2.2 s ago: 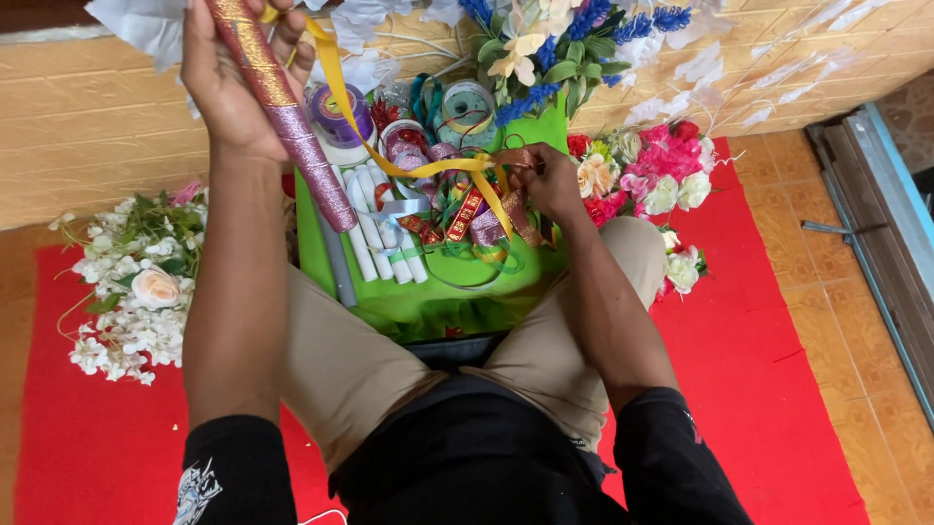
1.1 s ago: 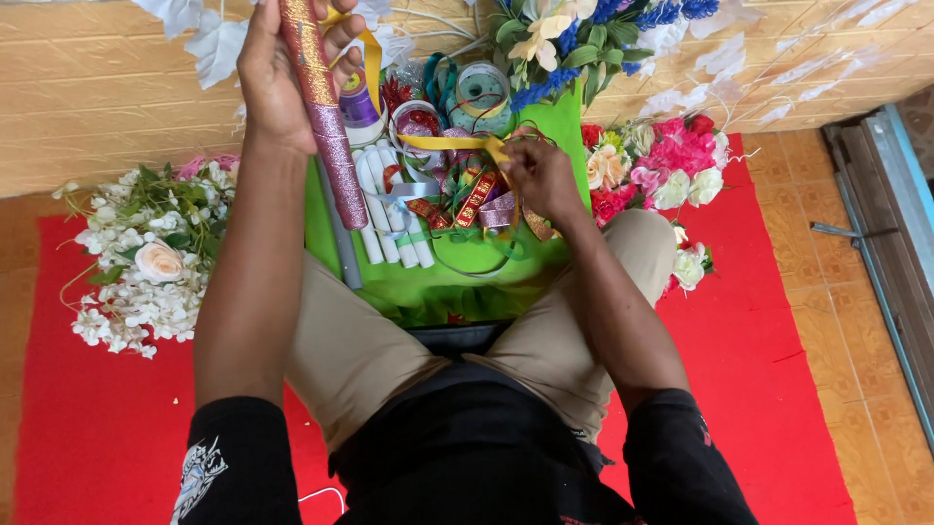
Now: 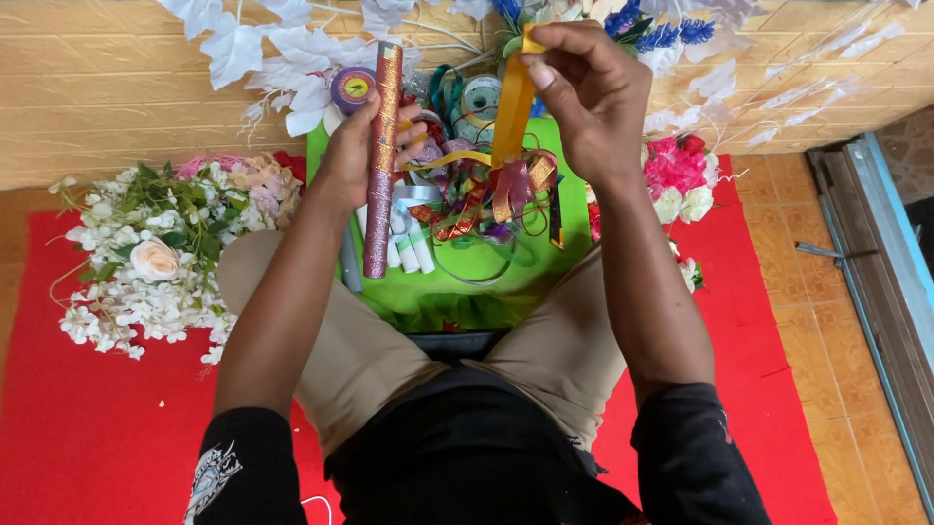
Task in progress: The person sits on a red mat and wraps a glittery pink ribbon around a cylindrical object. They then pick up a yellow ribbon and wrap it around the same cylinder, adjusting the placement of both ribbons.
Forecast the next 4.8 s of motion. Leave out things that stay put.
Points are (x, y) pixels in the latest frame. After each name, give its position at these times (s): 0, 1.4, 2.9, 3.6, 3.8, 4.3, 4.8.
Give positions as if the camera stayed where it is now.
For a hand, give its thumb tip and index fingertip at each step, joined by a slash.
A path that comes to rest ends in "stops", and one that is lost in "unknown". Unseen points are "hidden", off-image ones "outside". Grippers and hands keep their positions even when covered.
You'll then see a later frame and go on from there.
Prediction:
glitter-wrapped cylinder: (382, 160) (321, 96) (288, 124) (308, 129) (312, 134) (326, 131) (387, 157)
yellow satin ribbon: (511, 109) (459, 134) (425, 69) (426, 64) (439, 76) (464, 169) (487, 172)
copper glitter ribbon: (537, 175) (552, 172) (495, 148) (507, 94) (496, 118) (480, 165) (470, 169)
left hand: (378, 95)/(397, 88) outside/(322, 7) (218, 34)/(283, 49) (261, 55)/(315, 66) (273, 62)/(322, 75) (300, 67)/(344, 82) (382, 97)/(417, 84)
right hand: (531, 62)/(535, 35) (481, 175)/(491, 150) (452, 55)/(452, 59) outside (491, 26)/(490, 40) (513, 162)/(522, 171) (505, 171)/(506, 155)

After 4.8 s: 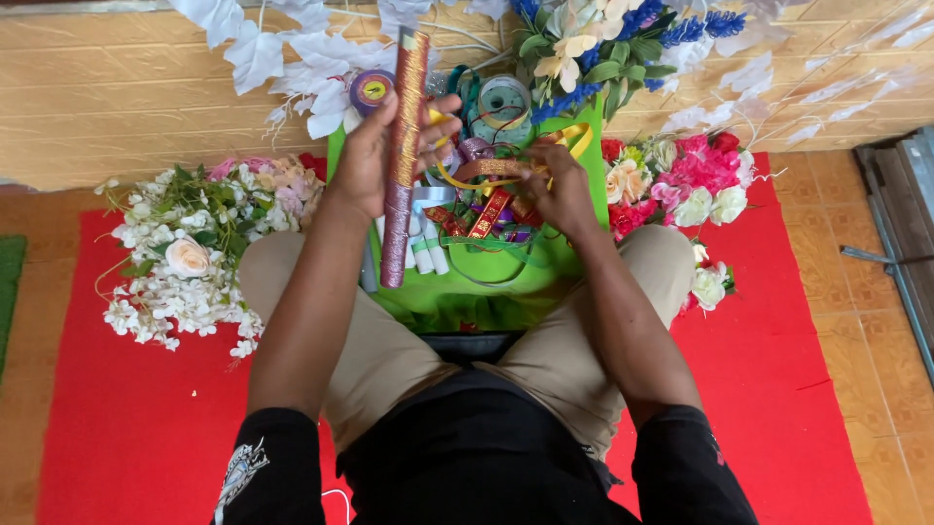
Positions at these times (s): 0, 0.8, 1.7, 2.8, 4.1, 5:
glitter-wrapped cylinder: (403, 157) (381, 186) (378, 201) (399, 207) (396, 213) (358, 203)
yellow satin ribbon: (504, 172) (570, 155) (530, 148) (496, 149) (492, 174) (492, 174)
sheer green ribbon: (518, 248) (518, 248) (518, 248) (518, 248) (489, 241) (495, 213)
left hand: (397, 99)/(432, 85) (370, 123)/(398, 142) (360, 148)/(385, 163) (373, 154)/(400, 163) (377, 159)/(398, 169) (321, 146)/(355, 158)
right hand: (523, 171)/(525, 154) (601, 144)/(602, 136) (551, 169)/(549, 155) (535, 173)/(527, 167) (479, 211)/(479, 208) (509, 175)/(510, 180)

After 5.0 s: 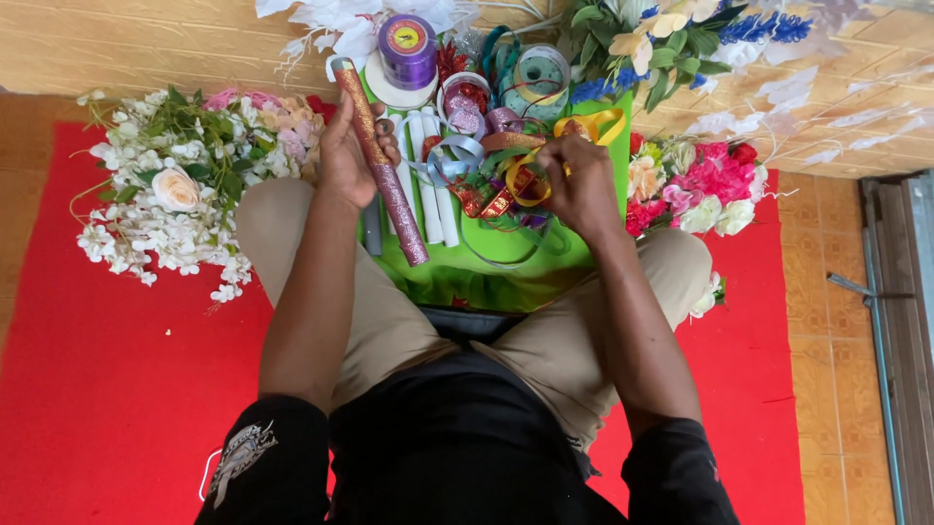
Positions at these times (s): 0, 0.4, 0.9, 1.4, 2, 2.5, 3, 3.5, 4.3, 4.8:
glitter-wrapped cylinder: (379, 163) (407, 180) (416, 186) (487, 199) (489, 129) (414, 80) (407, 77) (406, 82) (487, 67) (509, 94)
sheer green ribbon: (528, 197) (550, 144) (606, 94) (596, 48) (669, 128) (584, 104) (526, 126) (494, 123) (507, 54) (537, 128)
left hand: (349, 96)/(383, 115) (399, 117)/(415, 131) (422, 132)/(424, 143) (512, 150)/(517, 153) (498, 61)/(511, 64) outside outside outside (507, 39)/(504, 35) (510, 52)/(517, 43)
right hand: (544, 158)/(544, 164) (598, 118)/(594, 118) (684, 42)/(699, 25) outside (885, 102)/(925, 62) (760, 133)/(764, 126) (642, 142)/(642, 133) (623, 139)/(620, 132) (492, 176)/(502, 143) (512, 177)/(505, 153)

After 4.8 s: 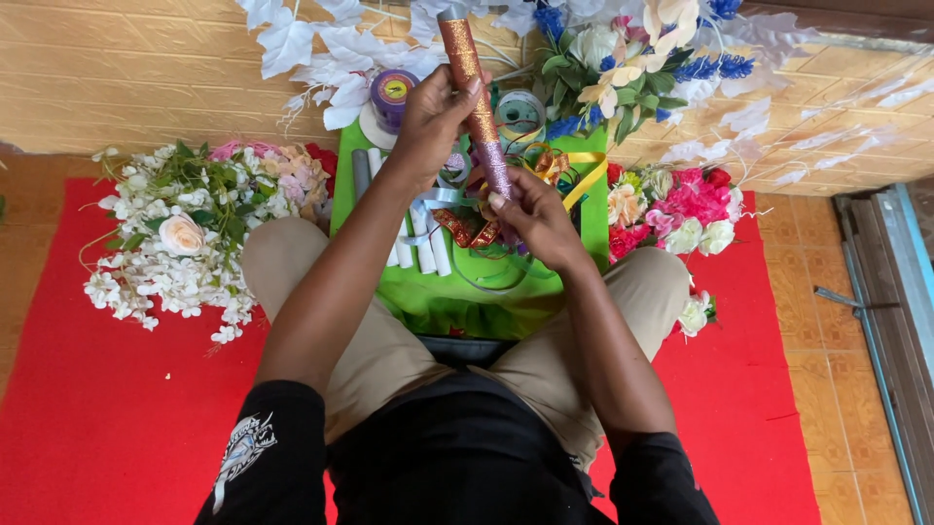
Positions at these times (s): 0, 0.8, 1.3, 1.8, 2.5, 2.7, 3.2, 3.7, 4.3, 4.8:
glitter-wrapped cylinder: (482, 124) (541, 166) (533, 173) (543, 155) (522, 175) (519, 184) (523, 178) (524, 174) (523, 165) (522, 174)
sheer green ribbon: (511, 153) (498, 188) (483, 214) (484, 203) (479, 213) (478, 213) (479, 204) (477, 210) (475, 211) (468, 218)
left hand: (480, 87)/(486, 79) (489, 135)/(494, 127) (505, 205)/(508, 206) (478, 178)/(489, 191) (490, 125)/(497, 105) (480, 107)/(485, 86) (476, 85)/(484, 68) (466, 95)/(478, 91) (457, 83)/(464, 88) (465, 96)/(470, 97)
right hand: (489, 198)/(483, 177) (510, 205)/(516, 204) (504, 208)/(502, 207) (505, 209)/(501, 185) (491, 224)/(490, 198) (488, 228)/(487, 203) (494, 225)/(493, 202) (493, 218)/(494, 197) (522, 186)/(516, 191) (509, 202)/(530, 191)

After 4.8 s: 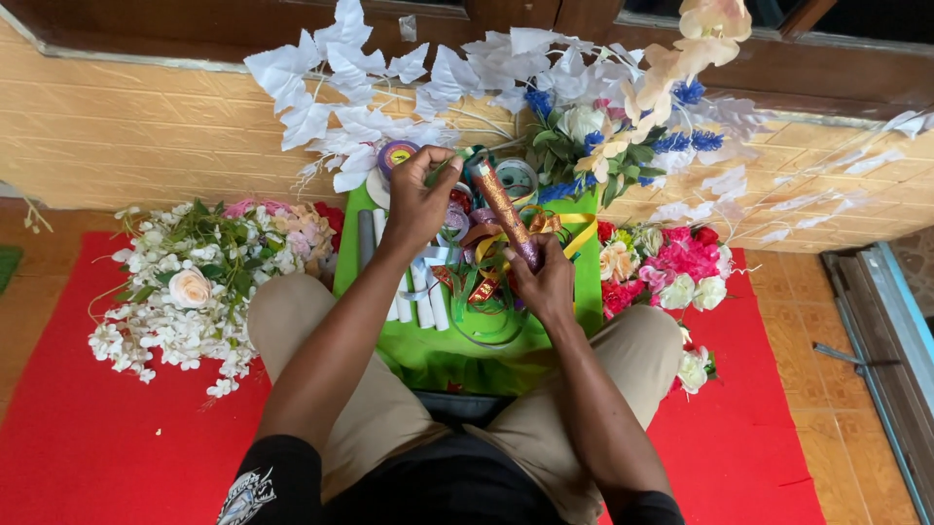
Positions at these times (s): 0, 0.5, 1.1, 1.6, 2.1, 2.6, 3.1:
left hand: (458, 161)/(463, 162) (466, 171)/(467, 168) (465, 176)/(467, 173) (466, 191)/(476, 184) (468, 182)/(470, 175) stops

